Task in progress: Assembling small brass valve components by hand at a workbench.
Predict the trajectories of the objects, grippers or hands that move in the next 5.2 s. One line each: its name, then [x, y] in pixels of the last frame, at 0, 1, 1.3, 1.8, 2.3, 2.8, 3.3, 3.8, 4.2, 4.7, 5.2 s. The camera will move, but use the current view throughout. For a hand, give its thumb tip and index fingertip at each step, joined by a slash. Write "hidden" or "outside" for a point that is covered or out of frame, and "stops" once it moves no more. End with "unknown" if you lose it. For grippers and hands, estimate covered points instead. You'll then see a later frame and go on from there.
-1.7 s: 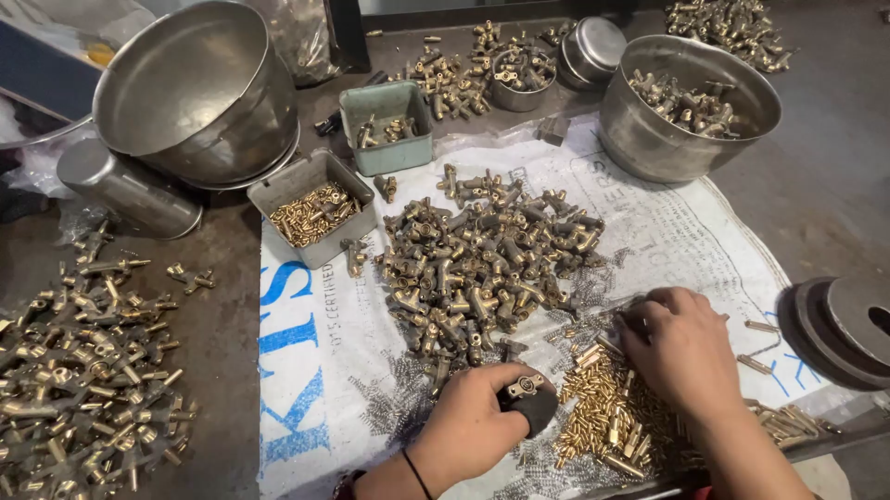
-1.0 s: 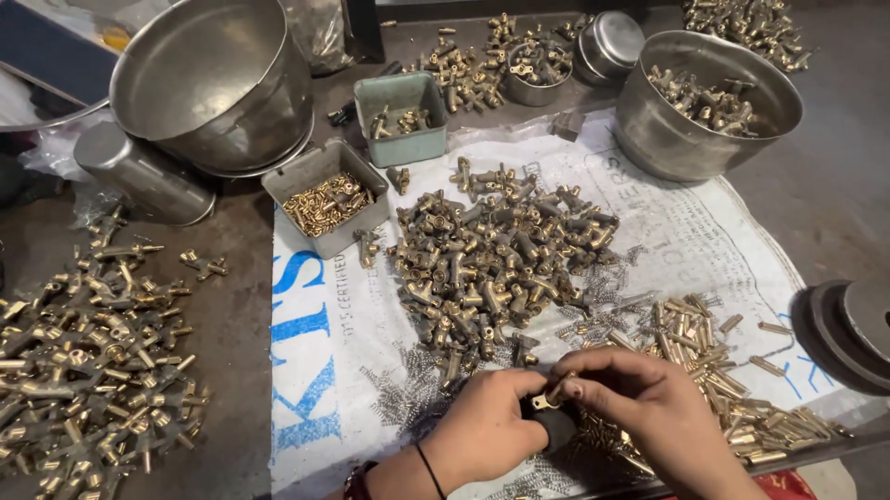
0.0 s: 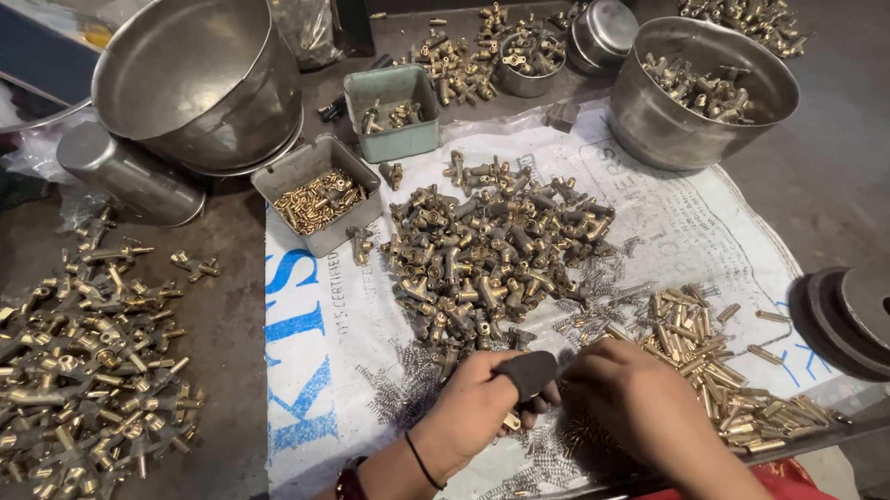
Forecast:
brass valve body: hidden hidden hidden hidden [528, 348] [534, 367] [534, 379] [538, 390] [531, 363] [534, 371] [540, 388]
left hand: [536, 373]/[553, 396] [524, 348]/[536, 384] [526, 364]/[540, 389] [553, 382]/[567, 402] [535, 375]/[527, 346] [552, 396]/[531, 362] [549, 400]/[540, 381] [538, 414]/[542, 385] [547, 384]/[558, 360] [551, 388]/[554, 365] [546, 416]/[560, 391]
right hand: [585, 394]/[572, 365] [567, 413]/[554, 373] [558, 408]/[552, 382] [575, 305]/[584, 279] [577, 339]/[563, 311] [568, 335]/[574, 320] [567, 377]/[559, 358] [566, 402]/[557, 374] [634, 327]/[627, 291] [620, 344]/[625, 318] [586, 377]/[583, 361]

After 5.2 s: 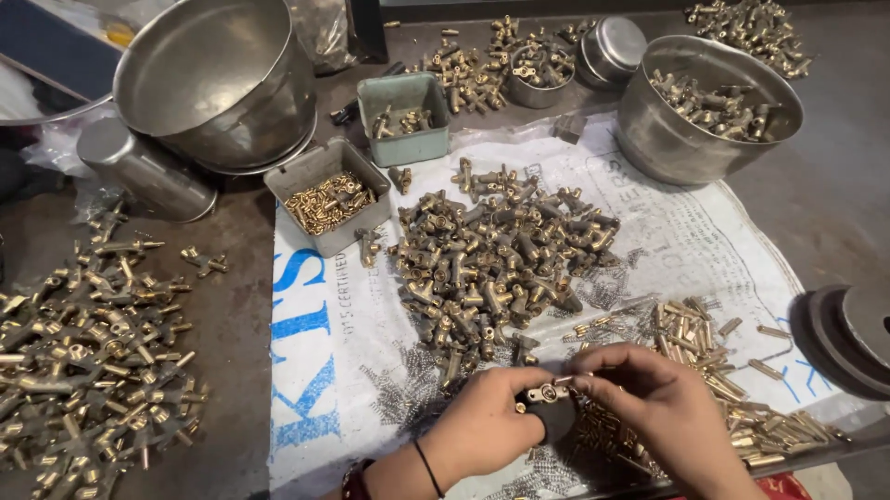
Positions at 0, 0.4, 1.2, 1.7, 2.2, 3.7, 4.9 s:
brass valve body: [544, 394] [547, 406] [506, 410] [505, 424] [504, 425] hidden hidden
left hand: [549, 423]/[563, 398] [562, 434]/[560, 400] [527, 345]/[547, 382] [527, 342]/[547, 393] [522, 340]/[545, 384] [550, 403]/[556, 392] [551, 411]/[557, 375]
right hand: [590, 385]/[587, 369] [599, 388]/[585, 367] [588, 408]/[571, 377] [570, 409]/[557, 377] [577, 409]/[560, 374] [600, 316]/[603, 290] [573, 393]/[576, 374]

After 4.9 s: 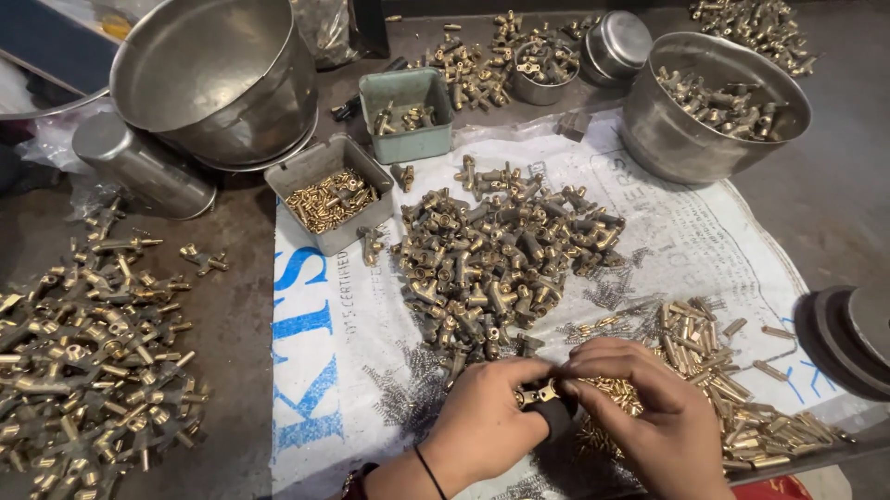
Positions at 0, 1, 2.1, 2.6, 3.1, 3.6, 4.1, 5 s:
left hand: [554, 412]/[560, 376] [574, 414]/[572, 400] [566, 401]/[575, 417] [528, 339]/[551, 380] [535, 353]/[553, 381] [512, 346]/[528, 365] [532, 349]/[546, 382] [179, 335]/[128, 295]
right hand: [577, 394]/[579, 375] [667, 354]/[674, 333] [579, 420]/[575, 393] [582, 405]/[579, 381] [568, 397]/[572, 384] [566, 399]/[575, 376] [559, 395]/[571, 374] [629, 394]/[634, 380]

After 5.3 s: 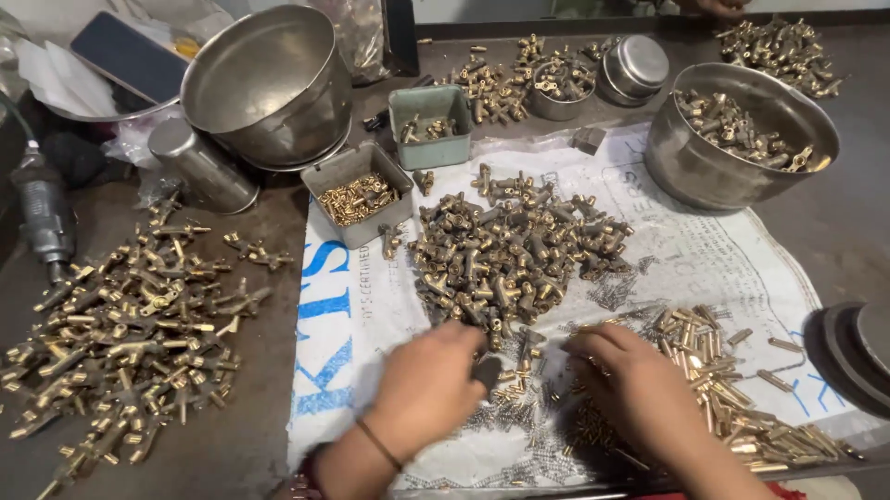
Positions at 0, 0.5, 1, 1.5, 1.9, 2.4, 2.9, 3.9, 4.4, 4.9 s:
brass valve body: hidden [520, 336] [531, 366] [553, 385] [567, 383] [565, 392] [563, 402] [530, 394] [540, 398] [546, 399]
small brass sleeve: hidden hidden hidden hidden hidden [584, 374] [576, 393] hidden hidden hidden
left hand: [473, 380]/[477, 354] [525, 356]/[540, 360] [536, 386]/[558, 358] [560, 417]/[582, 391] [578, 408]/[584, 381] [570, 420]/[573, 392] [566, 430]/[566, 408] [540, 344]/[552, 384] [540, 358]/[553, 392] [546, 373]/[565, 397]
right hand: [573, 373]/[570, 351] [563, 352]/[553, 330] [577, 369]/[569, 330] [581, 393]/[587, 383] [667, 332]/[684, 324] [605, 374]/[597, 361] [601, 391]/[595, 375] [583, 403]/[579, 381] [585, 400]/[582, 377] [568, 412]/[574, 393]

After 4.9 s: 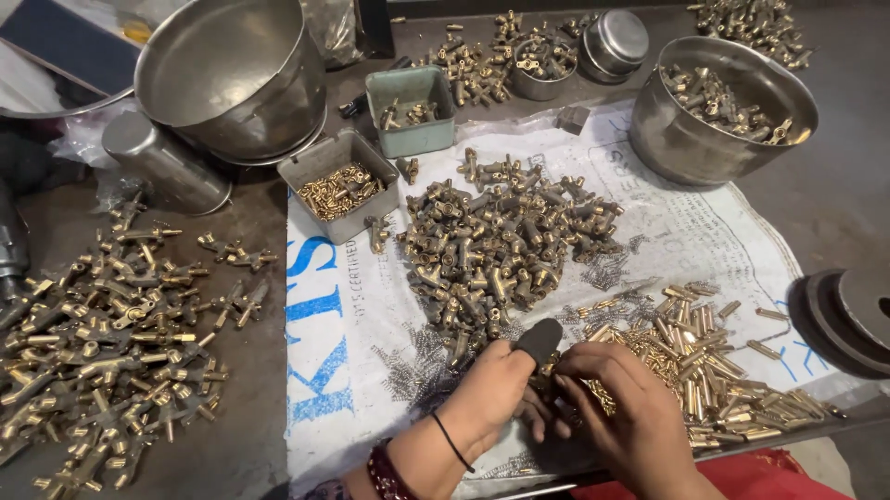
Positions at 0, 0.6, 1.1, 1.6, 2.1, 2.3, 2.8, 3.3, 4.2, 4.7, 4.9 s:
brass valve body: [542, 375] [509, 384] [512, 385] hidden hidden hidden hidden hidden hidden hidden hidden
brass valve body: hidden hidden hidden hidden hidden hidden [516, 369] [531, 363] [523, 355] [530, 364] [544, 374]
left hand: [541, 350]/[561, 372] [511, 351]/[528, 372] [511, 352]/[529, 373] [510, 359]/[530, 371] [517, 354]/[518, 390] [509, 361]/[526, 374] [526, 384]/[520, 339] [544, 388]/[532, 368] [546, 368]/[537, 360] [540, 377]/[549, 362] [551, 397]/[557, 376]
right hand: [567, 386]/[572, 367] [527, 398]/[535, 381] [526, 416]/[531, 393] [597, 323]/[586, 287] [563, 298]/[569, 257] [569, 305]/[579, 268] [593, 318]/[590, 305] [551, 348]/[554, 326] [653, 300]/[654, 283] [631, 313]/[630, 304] [585, 356]/[573, 342]

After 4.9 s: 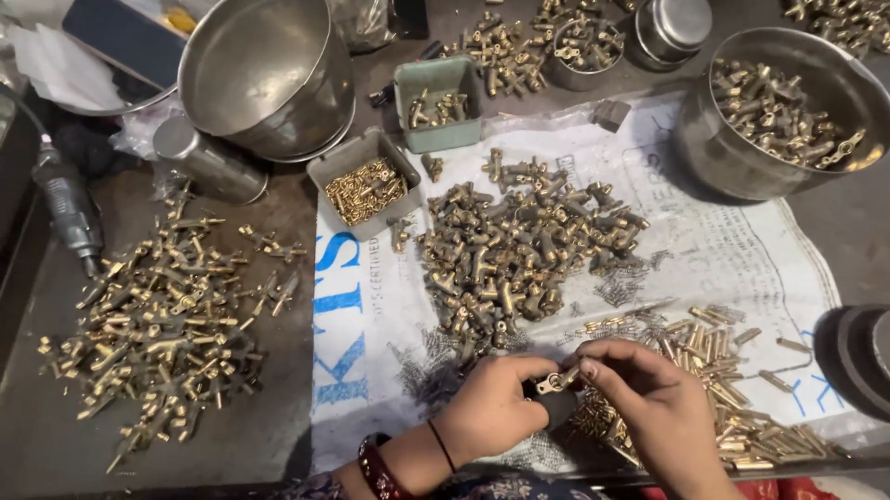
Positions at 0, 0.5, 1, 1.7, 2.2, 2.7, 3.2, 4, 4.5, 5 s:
brass valve body: [551, 383] [552, 389] [525, 423] [512, 381] [515, 390] [523, 391] [520, 397] hidden hidden hidden
brass valve body: hidden hidden hidden hidden hidden hidden hidden [519, 353] [530, 382] [533, 371]
left hand: [554, 407]/[564, 386] [555, 409]/[557, 391] [558, 394]/[569, 401] [526, 332]/[538, 378] [526, 333]/[541, 384] [521, 349]/[532, 377] [529, 351]/[546, 384] [554, 376]/[544, 361] [533, 399]/[547, 362] [554, 383]/[552, 367]
right hand: [592, 372]/[583, 355] [572, 386]/[578, 368] [577, 395]/[569, 374] [588, 342]/[594, 328] [597, 328]/[615, 317] [552, 401]/[543, 378] [544, 385]/[555, 370] [578, 293]/[579, 277] [549, 380]/[551, 362] [711, 318]/[710, 300]

